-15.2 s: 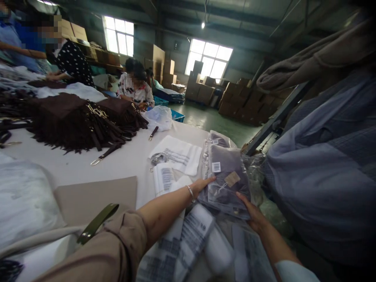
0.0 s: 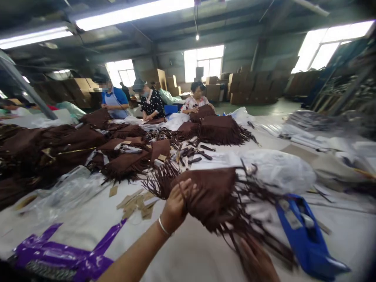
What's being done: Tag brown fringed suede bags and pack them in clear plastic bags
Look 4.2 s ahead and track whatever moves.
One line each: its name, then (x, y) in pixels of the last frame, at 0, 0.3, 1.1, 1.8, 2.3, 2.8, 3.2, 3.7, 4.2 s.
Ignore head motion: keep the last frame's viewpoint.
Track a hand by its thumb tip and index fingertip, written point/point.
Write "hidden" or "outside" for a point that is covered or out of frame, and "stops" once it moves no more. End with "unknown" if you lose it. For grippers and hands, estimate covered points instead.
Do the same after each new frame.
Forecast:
brown fringed suede bag: (209, 196) (232, 258) (226, 240) (235, 234) (249, 256) outside outside outside (244, 258)
left hand: (189, 204)/(197, 192) outside (186, 211)/(185, 209) (188, 227)/(192, 216) (191, 232)/(193, 214) (181, 225)/(185, 225) (201, 249)/(202, 238) (186, 244)/(189, 236) (198, 228)/(191, 230)

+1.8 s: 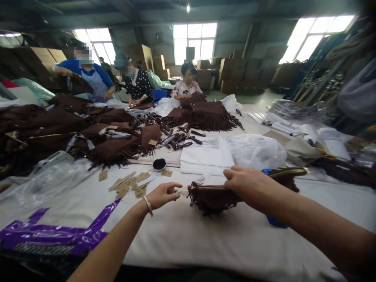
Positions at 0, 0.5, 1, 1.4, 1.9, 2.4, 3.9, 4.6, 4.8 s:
brown fringed suede bag: (220, 196) (231, 209) (223, 232) (223, 235) (225, 235) (227, 211) (216, 209) (215, 210) (214, 211)
left hand: (181, 196)/(184, 188) (184, 199)/(185, 185) (174, 195)/(178, 194) (192, 210)/(193, 202) (179, 209)/(182, 202) (190, 196)/(184, 198) (157, 236)/(158, 235) (170, 212)/(169, 212) (168, 231)/(170, 227)
right hand: (236, 184)/(231, 191) (235, 200)/(229, 202) (234, 223)/(226, 218) (234, 228)/(228, 222) (239, 232)/(230, 223) (243, 203)/(233, 199) (194, 239)/(186, 228) (196, 238)/(194, 234) (184, 230)/(180, 214)

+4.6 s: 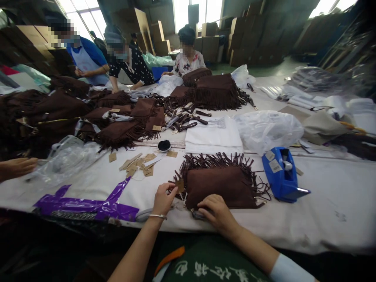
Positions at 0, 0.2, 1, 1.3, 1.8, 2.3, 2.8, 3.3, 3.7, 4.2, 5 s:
left hand: (176, 188)/(175, 188) (174, 204)/(176, 201) (174, 205)/(174, 199) (187, 207)/(189, 199) (186, 227)/(185, 228) (173, 192)/(170, 187) (205, 182)/(205, 185) (180, 192)/(180, 194) (177, 204)/(179, 201) (187, 184)/(193, 182) (195, 188)/(196, 176)
right hand: (201, 210)/(199, 207) (189, 203)/(185, 190) (184, 229)/(171, 224) (189, 209)/(186, 197) (194, 228)/(188, 222) (211, 226)/(198, 223) (221, 214)/(211, 209) (224, 196)/(210, 189) (213, 218)/(197, 199) (204, 194)/(194, 186) (199, 212)/(192, 204)

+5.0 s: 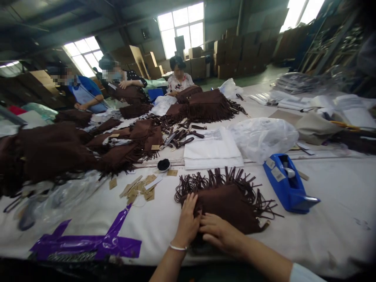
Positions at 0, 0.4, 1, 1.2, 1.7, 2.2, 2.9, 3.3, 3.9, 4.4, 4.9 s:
brown fringed suede bag: (223, 208) (223, 208) (220, 207) (218, 209) (222, 209) (226, 210) (218, 213) (220, 199) (220, 195) (224, 209) (226, 214)
left hand: (199, 210)/(199, 196) (201, 208)/(201, 194) (224, 217)/(224, 202) (242, 234)/(244, 210) (240, 228)/(256, 215) (212, 214)/(218, 203) (180, 189)/(185, 196) (193, 173)/(196, 180) (210, 188)/(216, 185) (212, 189)/(216, 184) (198, 190)/(201, 183)
right hand: (205, 240)/(197, 230) (248, 190)/(244, 178) (290, 218)/(275, 219) (283, 225)/(270, 230) (278, 201)/(255, 201) (237, 211)/(234, 194) (246, 177)/(239, 188) (225, 172)/(219, 178) (227, 191)/(217, 187) (252, 190)/(242, 183) (263, 201)/(257, 189)

